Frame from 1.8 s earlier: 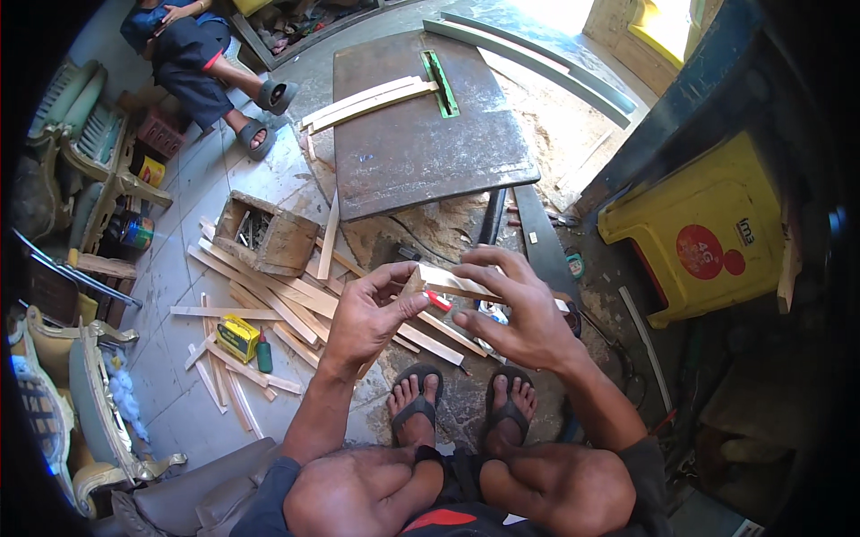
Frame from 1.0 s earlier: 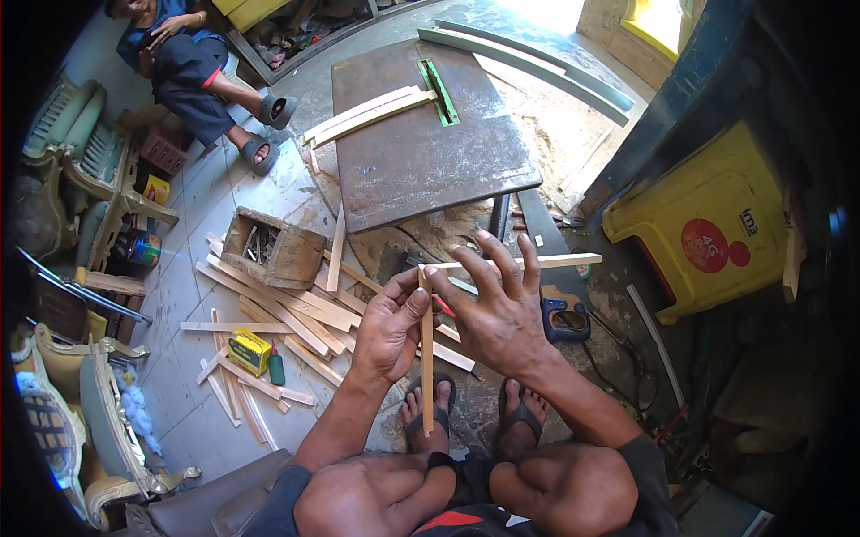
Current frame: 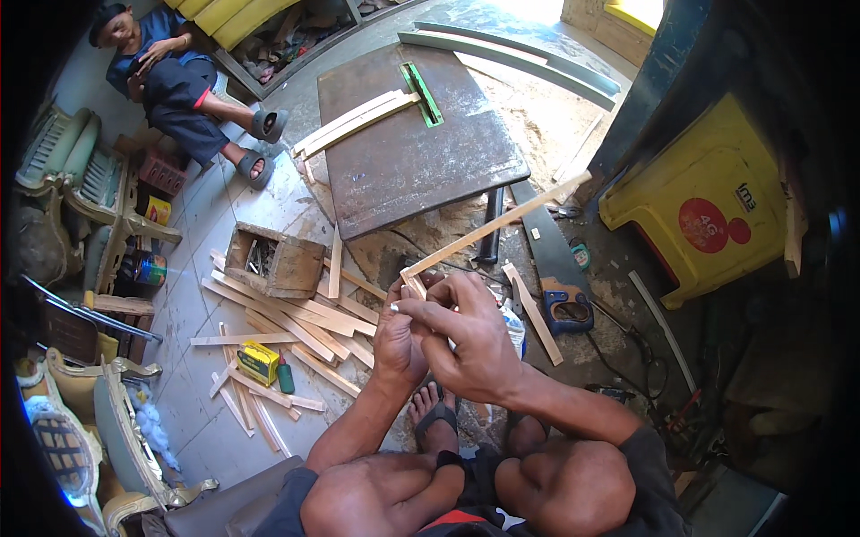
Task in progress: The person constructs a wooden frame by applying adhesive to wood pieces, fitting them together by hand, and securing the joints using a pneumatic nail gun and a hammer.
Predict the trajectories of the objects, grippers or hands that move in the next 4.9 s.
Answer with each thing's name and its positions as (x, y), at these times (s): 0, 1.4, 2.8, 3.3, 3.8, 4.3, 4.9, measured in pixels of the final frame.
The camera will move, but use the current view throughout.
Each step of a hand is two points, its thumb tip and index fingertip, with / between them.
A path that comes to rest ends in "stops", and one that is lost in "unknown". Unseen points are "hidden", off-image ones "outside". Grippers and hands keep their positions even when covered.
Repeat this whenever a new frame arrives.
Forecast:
L-shaped wooden frame: (414, 282) (396, 286) (315, 289) (334, 311) (321, 358) (375, 359) (364, 353)
short wooden strip: (336, 262) (336, 262) (336, 262) (336, 262) (336, 262) (336, 262) (343, 238)
left hand: (410, 296)/(415, 276) (389, 283)/(408, 270) (333, 278)/(350, 262) (382, 309)/(384, 302) (354, 351)/(354, 348) (393, 354)/(403, 359) (362, 260)/(354, 254)
right hand: (437, 324)/(416, 296) (465, 303)/(453, 278) (437, 366)/(432, 326) (478, 335)/(482, 316) (477, 343)/(478, 334) (482, 341)/(484, 332) (490, 339)/(491, 331)

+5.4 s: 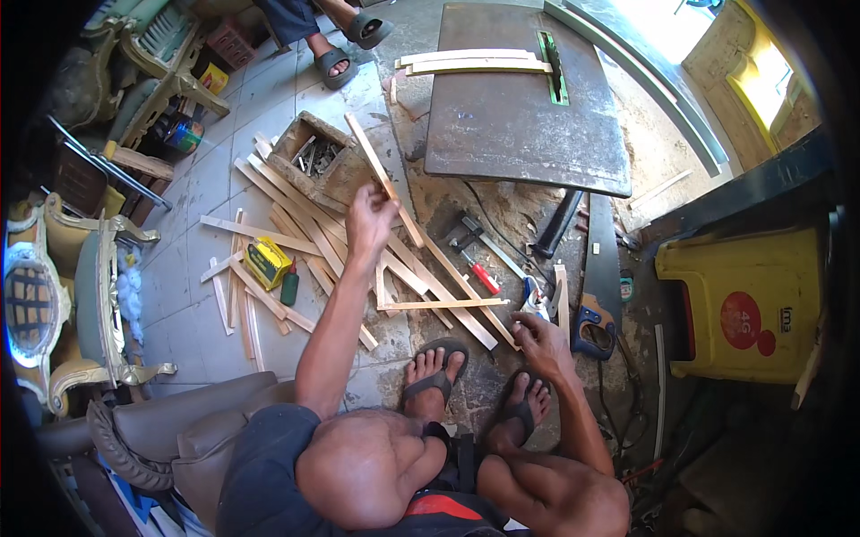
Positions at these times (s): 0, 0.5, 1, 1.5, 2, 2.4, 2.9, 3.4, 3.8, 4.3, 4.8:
L-shaped wooden frame: (430, 305) (430, 305) (432, 304) (435, 302) (418, 302) (410, 308) (448, 301) (537, 291) (523, 288) (517, 284) (412, 365)
short wooden strip: (384, 181) (502, 234) (576, 246) (584, 245) (594, 271) (557, 296) (546, 302) (557, 284) (558, 292) (555, 292) (571, 274)
left hand: (400, 200)/(385, 188) (496, 285)/(493, 264) (488, 310)/(493, 290) (493, 323)/(503, 303) (488, 338)/(499, 315) (487, 340)/(481, 305) (498, 322)/(496, 283) (493, 302)/(491, 248) (489, 288)/(486, 251) (488, 286)/(479, 248) (463, 243)/(459, 229)
right hand: (517, 325)/(517, 316) (498, 317)/(501, 285) (540, 307)/(545, 281) (538, 303)/(546, 280) (567, 296)/(582, 274) (546, 303)/(549, 274) (520, 305)/(524, 287) (524, 312)/(528, 270) (522, 314)/(528, 270) (518, 311)/(519, 275) (549, 284)/(554, 280)

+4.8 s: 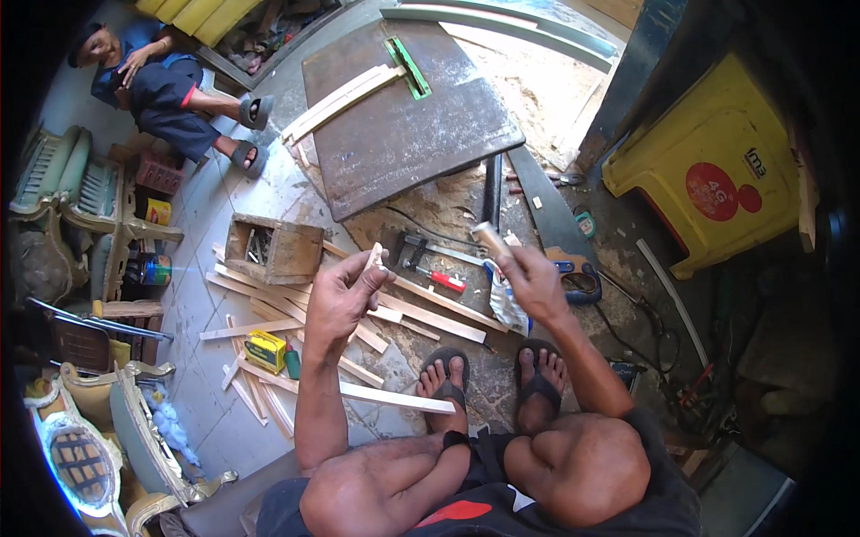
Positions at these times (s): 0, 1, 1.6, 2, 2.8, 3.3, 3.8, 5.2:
L-shaped wooden frame: (352, 389) (387, 339) (385, 377) (387, 373) (389, 375) (390, 378) (376, 384) (403, 275)
short wooden strip: (494, 246) (509, 251) (514, 249) (510, 248) (521, 229) (515, 230) (482, 257) (446, 277)
blue and white glue pouch: (507, 302) (482, 277) (477, 281) (480, 284) (490, 288) (494, 290) (471, 291) (470, 262)
left hand: (386, 267)/(386, 254) (426, 244)/(449, 253) (437, 256)/(460, 263) (442, 258)/(464, 268) (446, 265)/(468, 275) (450, 271)/(471, 270) (420, 265)/(437, 255) (427, 284)/(421, 256)
right hand: (496, 262)/(505, 254) (478, 264)/(483, 257) (470, 256)/(469, 247) (464, 262)/(466, 250) (475, 254)/(471, 253) (476, 256)/(478, 256) (476, 275)/(492, 263) (438, 302)/(444, 268)

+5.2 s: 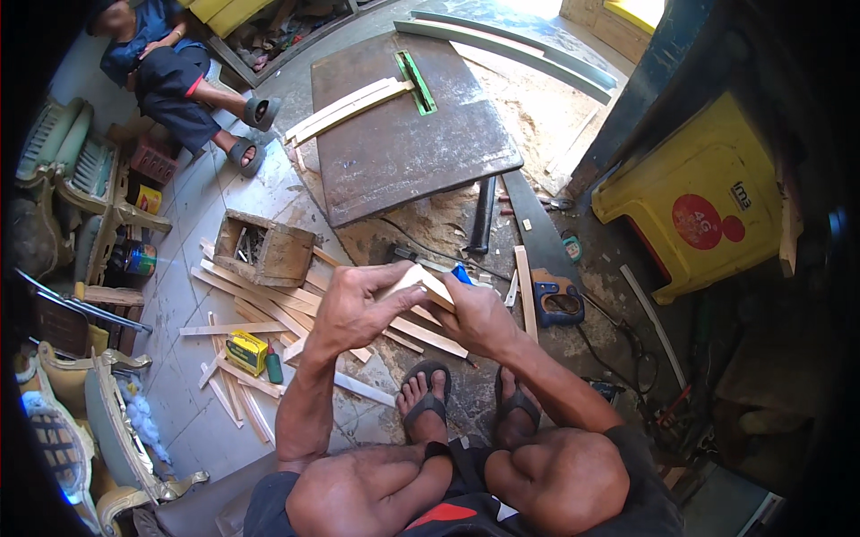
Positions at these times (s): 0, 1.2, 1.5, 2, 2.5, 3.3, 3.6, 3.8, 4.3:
L-shaped wooden frame: (399, 285) (394, 294) (395, 296) (413, 316) (412, 316) (319, 327) stops
short wooden strip: (438, 290) (429, 298) (422, 328) (452, 302) (447, 305) (455, 312) (451, 299) stops
blue and white glue pouch: (462, 277) (503, 280) (506, 303) (520, 308) stops
left hand: (423, 295)/(418, 268) (417, 304)/(409, 280) (435, 313)/(432, 277) (446, 328)/(443, 287) (442, 331)/(439, 291) (440, 334)/(442, 291) (434, 332)/(444, 285) (430, 331)/(442, 284) (432, 324)/(439, 283)
right hand: (429, 314)/(437, 281) (495, 283)/(494, 255) (487, 298)/(478, 271) (480, 307)/(485, 280) (482, 309)/(485, 296) (480, 313)/(493, 311) (482, 311)/(501, 307) (482, 307)/(497, 305) (489, 304)/(504, 304)

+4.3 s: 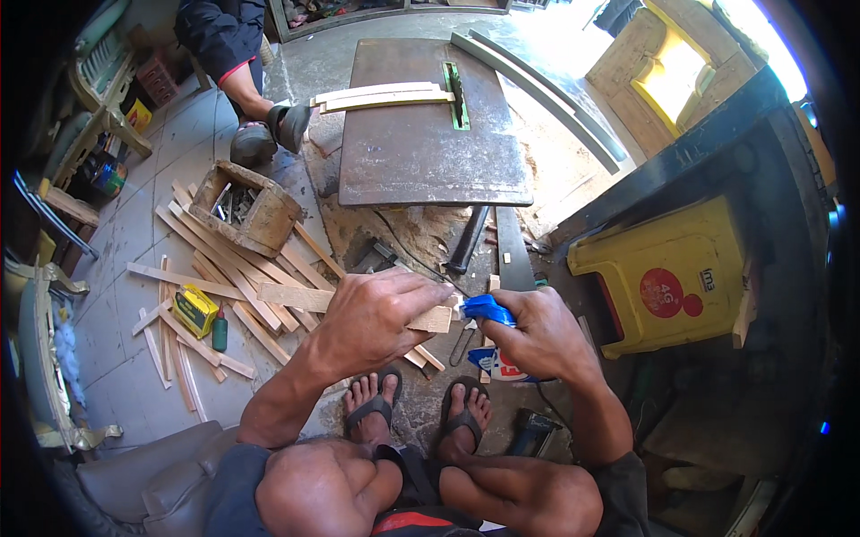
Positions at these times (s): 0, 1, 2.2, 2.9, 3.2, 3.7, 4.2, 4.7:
L-shaped wooden frame: (309, 299) (385, 301) (406, 275) (329, 288) (320, 305) (324, 311) (334, 320) (348, 317)
short wooden strip: (454, 303) (454, 285) (446, 295) (444, 311) (439, 308) (441, 309) (452, 326) (457, 326)
blue and white glue pouch: (489, 333) (472, 365) (472, 365) (472, 365) (472, 365) (472, 365) (468, 362) (477, 363)
left hand: (429, 326)/(447, 288) (444, 293)/(439, 263) (450, 298)/(433, 267) (439, 293)/(442, 260) (433, 298)/(428, 271) (435, 308)/(427, 280) (440, 324)/(436, 297) (451, 331)/(451, 303)
right hand: (486, 319)/(493, 322) (458, 316)/(456, 267) (458, 317)/(444, 279) (436, 312)/(438, 278) (435, 314)/(436, 280) (438, 322)/(438, 291) (493, 382)/(502, 357) (533, 429)/(551, 420)

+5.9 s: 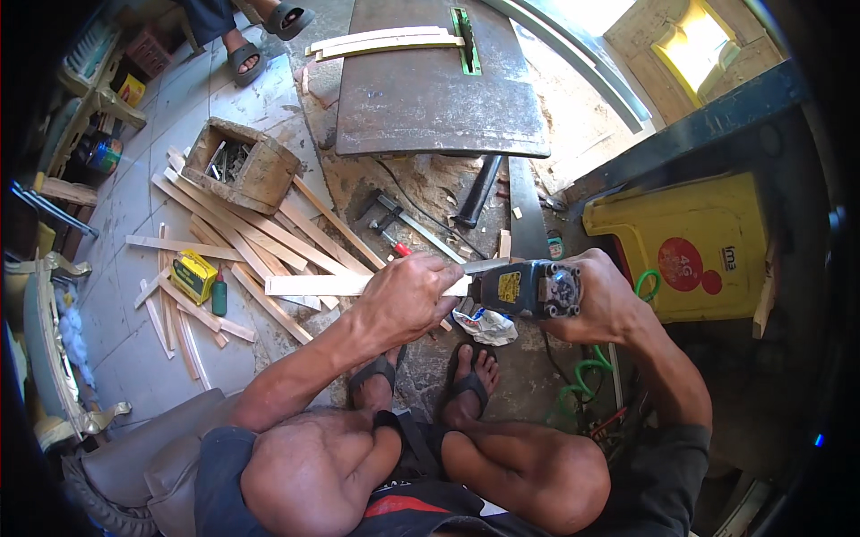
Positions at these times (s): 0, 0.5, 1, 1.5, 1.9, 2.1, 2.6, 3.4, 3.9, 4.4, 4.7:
L-shaped wooden frame: (343, 285) (341, 289) (340, 291) (294, 281) (363, 267) (364, 277) (355, 280) (375, 228) (468, 124) (459, 124) (446, 122)
short wooden strip: hidden hidden hidden (455, 264) (509, 211) (509, 214) (490, 206) (542, 165) (602, 100) (584, 88) (574, 77)
pneumatic nail gun: (527, 289) (516, 279) (512, 287) (546, 376) (530, 399) stops
left hand: (457, 301)/(461, 269) (455, 303)/(460, 275) (455, 305)/(456, 279) (435, 267)/(429, 220) (367, 179)/(390, 180) (361, 183)/(385, 189) (343, 175)/(367, 185) (426, 125)/(443, 162) outside (369, 95)/(369, 69) (371, 93)/(369, 64)
right hand: (537, 316)/(530, 289) (531, 306)/(550, 289) (531, 314)/(542, 293) (538, 381)/(548, 368) (554, 313)/(575, 269) (594, 248)/(584, 209) (572, 223)/(556, 205) (558, 174)/(578, 125) (603, 76)/(601, 87) (557, 94)/(563, 103) (550, 93)/(557, 104)

